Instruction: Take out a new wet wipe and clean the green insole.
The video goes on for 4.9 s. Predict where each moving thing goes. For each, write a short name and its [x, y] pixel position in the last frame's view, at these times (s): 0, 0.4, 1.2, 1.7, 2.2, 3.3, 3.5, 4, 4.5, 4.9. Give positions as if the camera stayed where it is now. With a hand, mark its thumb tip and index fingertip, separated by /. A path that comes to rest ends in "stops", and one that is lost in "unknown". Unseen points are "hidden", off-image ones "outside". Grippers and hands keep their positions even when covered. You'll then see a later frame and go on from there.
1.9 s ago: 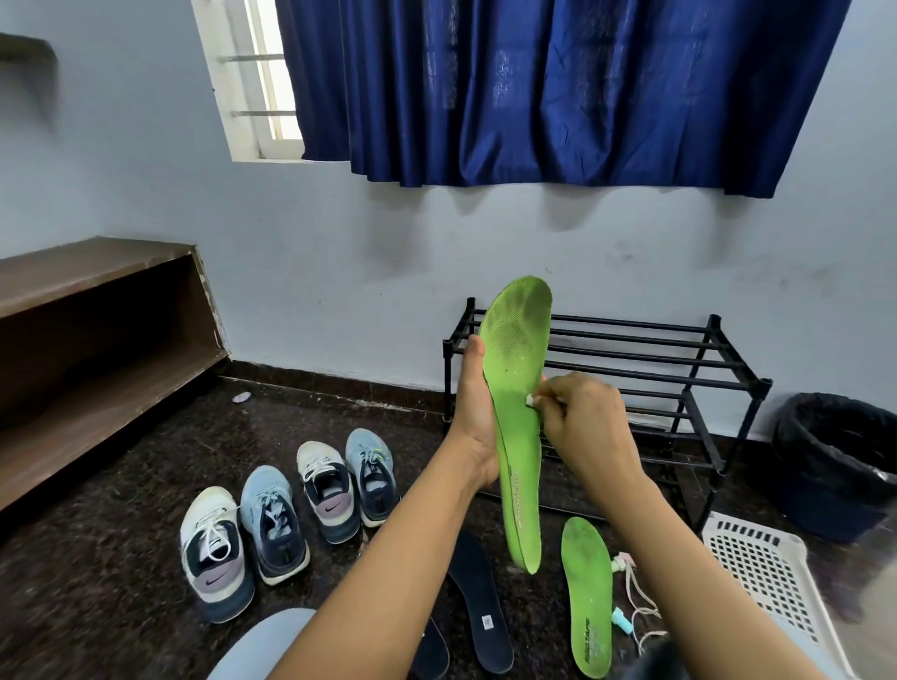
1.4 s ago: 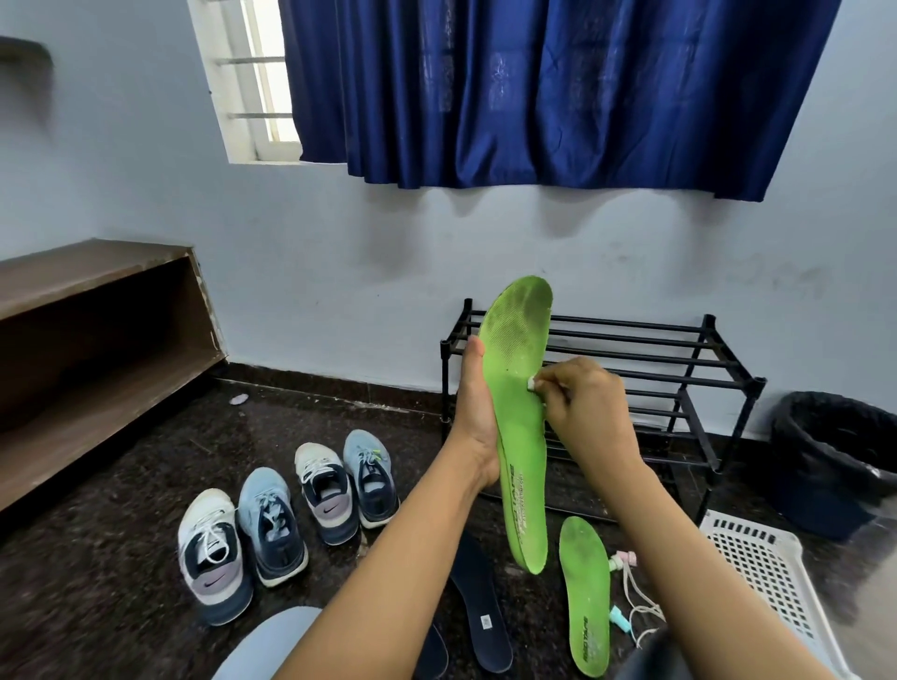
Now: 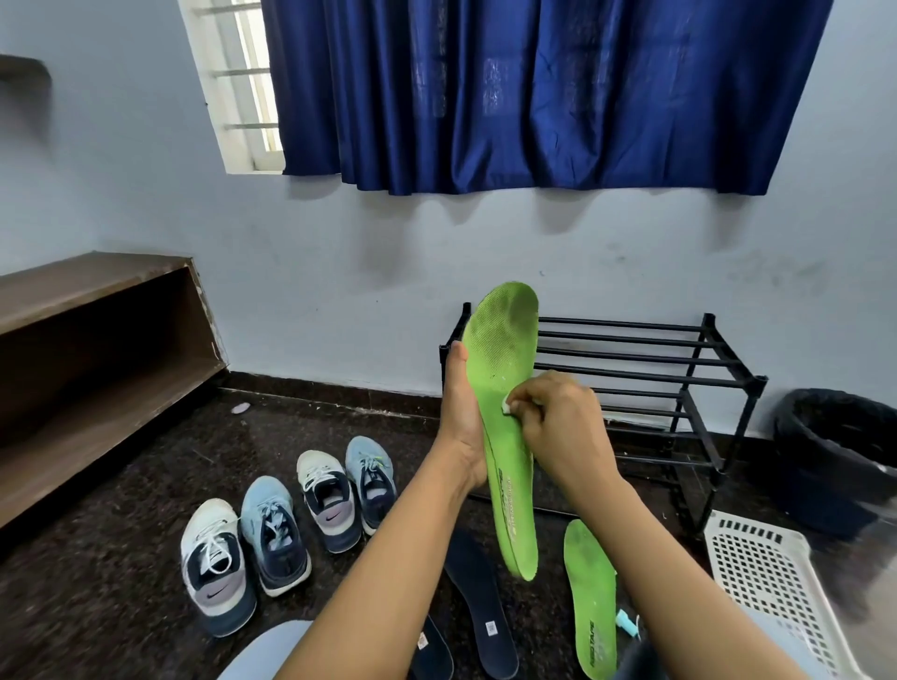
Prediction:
green insole: [503, 423] [522, 430] [506, 434] [506, 435] [509, 435] [523, 449] [529, 457] [526, 455] [528, 455] [550, 472]
white wet wipe: [507, 407] [524, 375] [493, 400] [495, 401] [495, 396] [497, 389] [510, 377] [503, 388] [502, 390] [527, 362]
left hand: [462, 343]/[531, 366] [478, 347]/[551, 364] [462, 348]/[536, 378] [463, 349]/[539, 380] [470, 346]/[544, 376] [490, 359]/[550, 396] [504, 365]/[561, 392] [494, 361]/[556, 397] [491, 360]/[552, 402] [524, 370]/[585, 405]
right hand: [517, 407]/[507, 409] [531, 377]/[525, 374] [497, 399]/[495, 399] [501, 400]/[497, 400] [502, 399]/[498, 397] [505, 391]/[502, 387] [517, 378]/[513, 375] [508, 386]/[506, 385] [504, 393]/[500, 388] [534, 365]/[529, 360]

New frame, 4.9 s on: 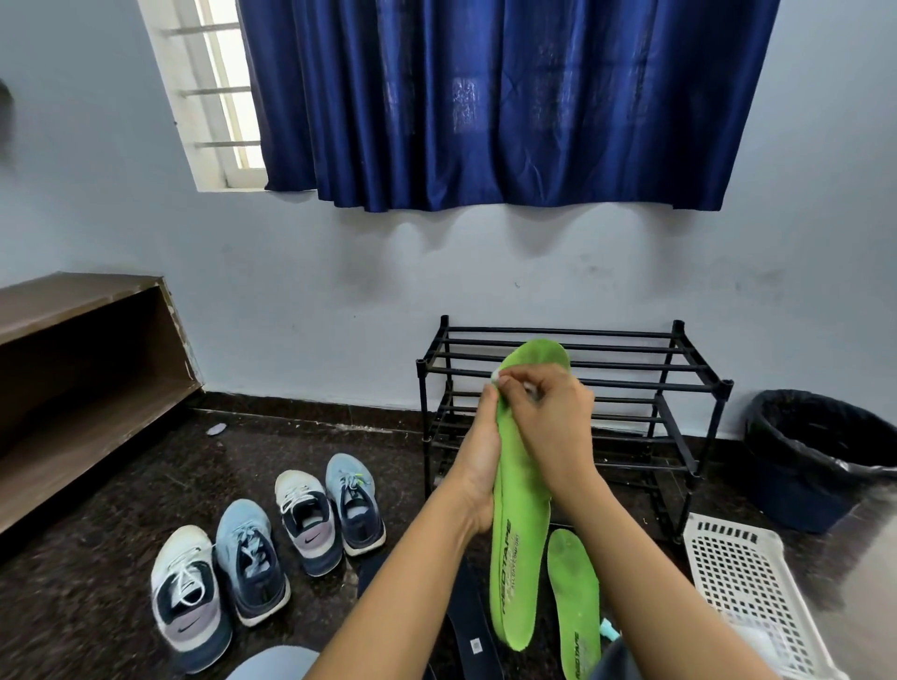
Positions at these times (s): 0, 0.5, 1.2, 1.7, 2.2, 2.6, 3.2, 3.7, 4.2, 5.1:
white wet wipe: [496, 376] [515, 364] [496, 387] [504, 382] [517, 371] [512, 378] [521, 378] [516, 386] [520, 387] [526, 395]
left hand: [494, 384]/[553, 417] [503, 383]/[559, 422] [488, 380]/[543, 420] [492, 385]/[548, 428] [501, 390]/[556, 439] [492, 387]/[550, 431] [496, 387]/[550, 432] [488, 388]/[542, 426] stops
right hand: [503, 379]/[498, 374] [520, 365]/[514, 363] [500, 388]/[494, 386] [508, 382]/[505, 378] [525, 376]/[519, 372] [517, 378]/[513, 376] [525, 377]/[523, 378] [519, 383]/[516, 383] [523, 382]/[521, 383] [530, 394]/[526, 396]

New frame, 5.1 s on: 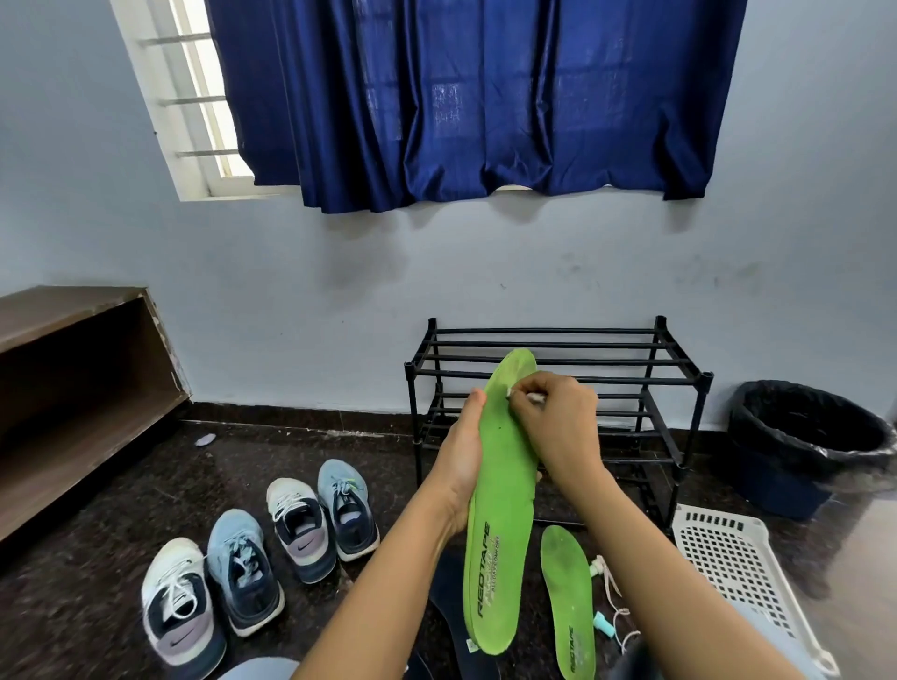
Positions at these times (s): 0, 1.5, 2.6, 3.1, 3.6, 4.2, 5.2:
green insole: [506, 492] [493, 497] [499, 511] [500, 511] [498, 516] [515, 523] [513, 529]
white wet wipe: [510, 394] [501, 390] [503, 406] [497, 400] [494, 408] [492, 390] [518, 381]
left hand: [478, 387]/[527, 422] [459, 368]/[528, 397] [470, 381]/[535, 417] [470, 383]/[537, 416] [471, 386]/[536, 418] [494, 391]/[550, 425] [497, 392]/[551, 439]
right hand: [514, 393]/[510, 395] [506, 392]/[522, 387] [512, 404]/[526, 407] [505, 396]/[521, 403] [504, 404]/[520, 409] [506, 388]/[517, 389] [528, 380]/[540, 383]

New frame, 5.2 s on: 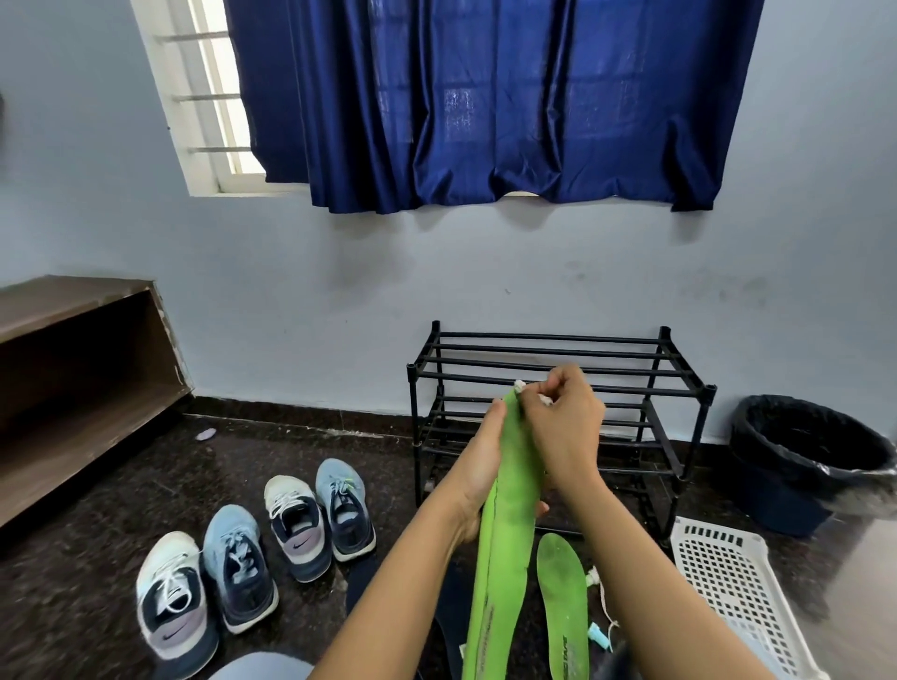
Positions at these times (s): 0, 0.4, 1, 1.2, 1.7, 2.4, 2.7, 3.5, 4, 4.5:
green insole: [510, 536] [496, 534] [503, 534] [499, 524] [498, 523] [480, 515] [497, 518] [499, 516] [505, 524] [497, 513]
white wet wipe: [520, 387] [497, 397] [510, 388] [497, 399] [510, 394] [484, 430] [515, 395] [527, 376] [498, 368] [485, 380]
left hand: [499, 397]/[552, 446] [487, 393]/[541, 441] [489, 395]/[547, 442] [481, 391]/[537, 432] [479, 387]/[536, 426] [459, 384]/[517, 420] [474, 386]/[536, 423] [485, 382]/[545, 421] [490, 391]/[546, 426] [479, 377]/[534, 416]
right hand: [530, 386]/[542, 390] [506, 396]/[521, 399] [519, 388]/[533, 393] [505, 397]/[522, 403] [521, 391]/[537, 397] [492, 425]/[511, 427] [528, 393]/[539, 398] [535, 373]/[551, 382] [501, 364]/[527, 375] [490, 382]/[516, 385]

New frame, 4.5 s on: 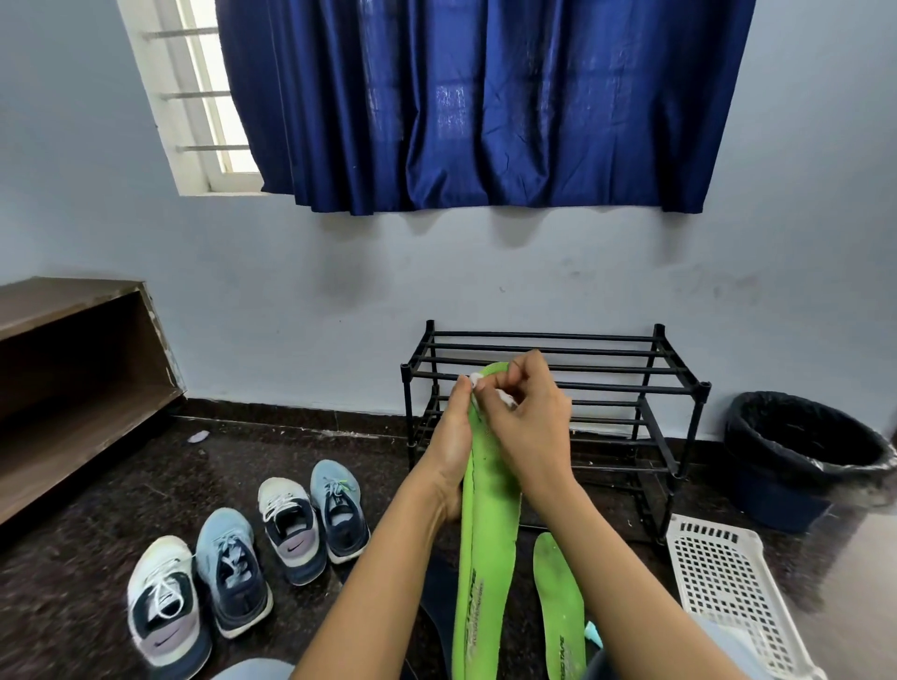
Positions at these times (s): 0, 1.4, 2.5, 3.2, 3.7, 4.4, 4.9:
green insole: [491, 515] [498, 511] [492, 511] [495, 482] [509, 468] [521, 539] [503, 596]
white wet wipe: [478, 380] [534, 360] [506, 409] [515, 421] [526, 360] [566, 430] [583, 572]
left hand: [472, 377]/[527, 416] [471, 375]/[543, 412] [458, 378]/[525, 408] [456, 361]/[515, 390] [472, 362]/[532, 383] [487, 457]/[518, 477] [486, 530]/[493, 541]
right hand: [483, 382]/[509, 385] [545, 361]/[561, 360] [509, 405]/[533, 407] [524, 411]/[541, 409] [531, 359]/[544, 351] [569, 421]/[582, 426] [587, 568]/[588, 583]

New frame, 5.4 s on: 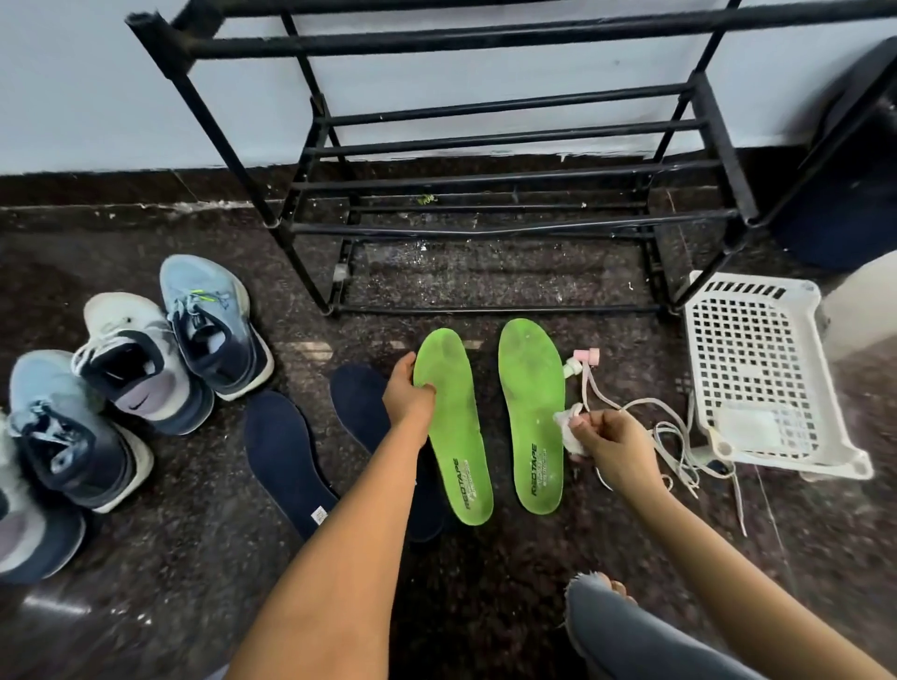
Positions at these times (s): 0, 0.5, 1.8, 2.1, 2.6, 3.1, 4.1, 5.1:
green insole: [534, 414] [535, 413] [309, 157] hidden hidden hidden hidden hidden
white wet wipe: [570, 429] [594, 430] [583, 131] hidden hidden hidden hidden hidden
left hand: [427, 388]/[413, 356] [536, 431]/[504, 419] [197, 72]/[367, 162] unknown
right hand: [571, 420]/[578, 436] [592, 424]/[608, 432] [611, 160]/[589, 105] unknown

